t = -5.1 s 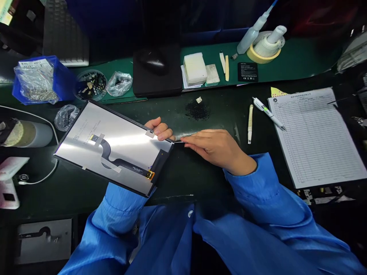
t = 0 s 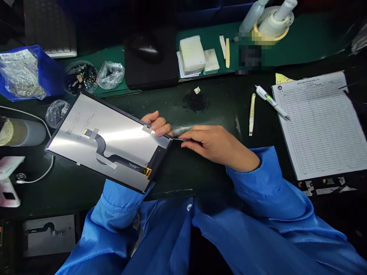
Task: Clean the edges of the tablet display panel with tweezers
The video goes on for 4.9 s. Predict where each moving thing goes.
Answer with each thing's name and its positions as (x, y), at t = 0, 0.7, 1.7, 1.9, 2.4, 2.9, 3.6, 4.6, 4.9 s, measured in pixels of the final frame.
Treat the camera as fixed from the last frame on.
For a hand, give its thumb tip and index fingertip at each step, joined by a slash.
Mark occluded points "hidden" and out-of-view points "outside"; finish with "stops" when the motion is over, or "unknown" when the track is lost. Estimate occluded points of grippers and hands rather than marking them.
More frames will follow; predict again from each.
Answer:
tablet display panel: (108, 143) (117, 156) (116, 157) (119, 158) (118, 157) (117, 158) (107, 158) stops
metal tweezers: (183, 140) (181, 133) (178, 135) (179, 138) (178, 137) (178, 138) (175, 137) stops
left hand: (157, 112)/(150, 129) (149, 113)/(143, 129) (144, 113)/(141, 128) (144, 113)/(143, 129) (143, 114)/(141, 129) (143, 113)/(141, 129) (145, 112)/(140, 126) (142, 110)/(138, 125) (142, 111)/(139, 126)
right hand: (182, 144)/(176, 141) (178, 136)/(173, 137) (173, 141)/(171, 136) (174, 137)/(170, 138) (176, 138)/(169, 138) (174, 139)/(171, 135) (170, 140)/(168, 134) (171, 139)/(169, 138) (170, 141)/(169, 138)

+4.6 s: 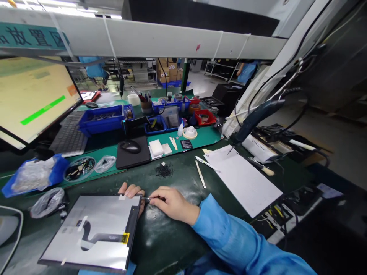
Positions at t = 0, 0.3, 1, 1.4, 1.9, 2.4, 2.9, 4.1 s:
tablet display panel: (95, 231) (95, 232) (93, 236) (105, 235) (105, 235) (109, 232) (108, 230) (101, 230)
left hand: (128, 183)/(125, 195) (128, 184)/(125, 196) (126, 184)/(126, 197) (121, 188)/(120, 201) (121, 188)/(120, 202) (122, 188)/(122, 201) (123, 187)/(122, 200) (126, 186)/(124, 197)
right hand: (149, 202)/(148, 201) (149, 204)/(148, 201) stops

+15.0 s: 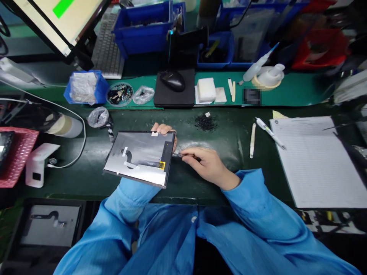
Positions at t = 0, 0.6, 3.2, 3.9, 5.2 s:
tablet display panel: (140, 158) (140, 158) hidden (123, 140) (123, 140)
metal tweezers: (185, 156) (185, 156) hidden (187, 144) (186, 144)
cream-colored cleaning stick: (253, 140) (253, 140) (236, 136) (218, 140) (213, 142)
right hand: (183, 157)/(179, 156) (182, 159)/(179, 157) (233, 137)/(236, 131) (201, 145)/(200, 144) (200, 146)/(198, 148)

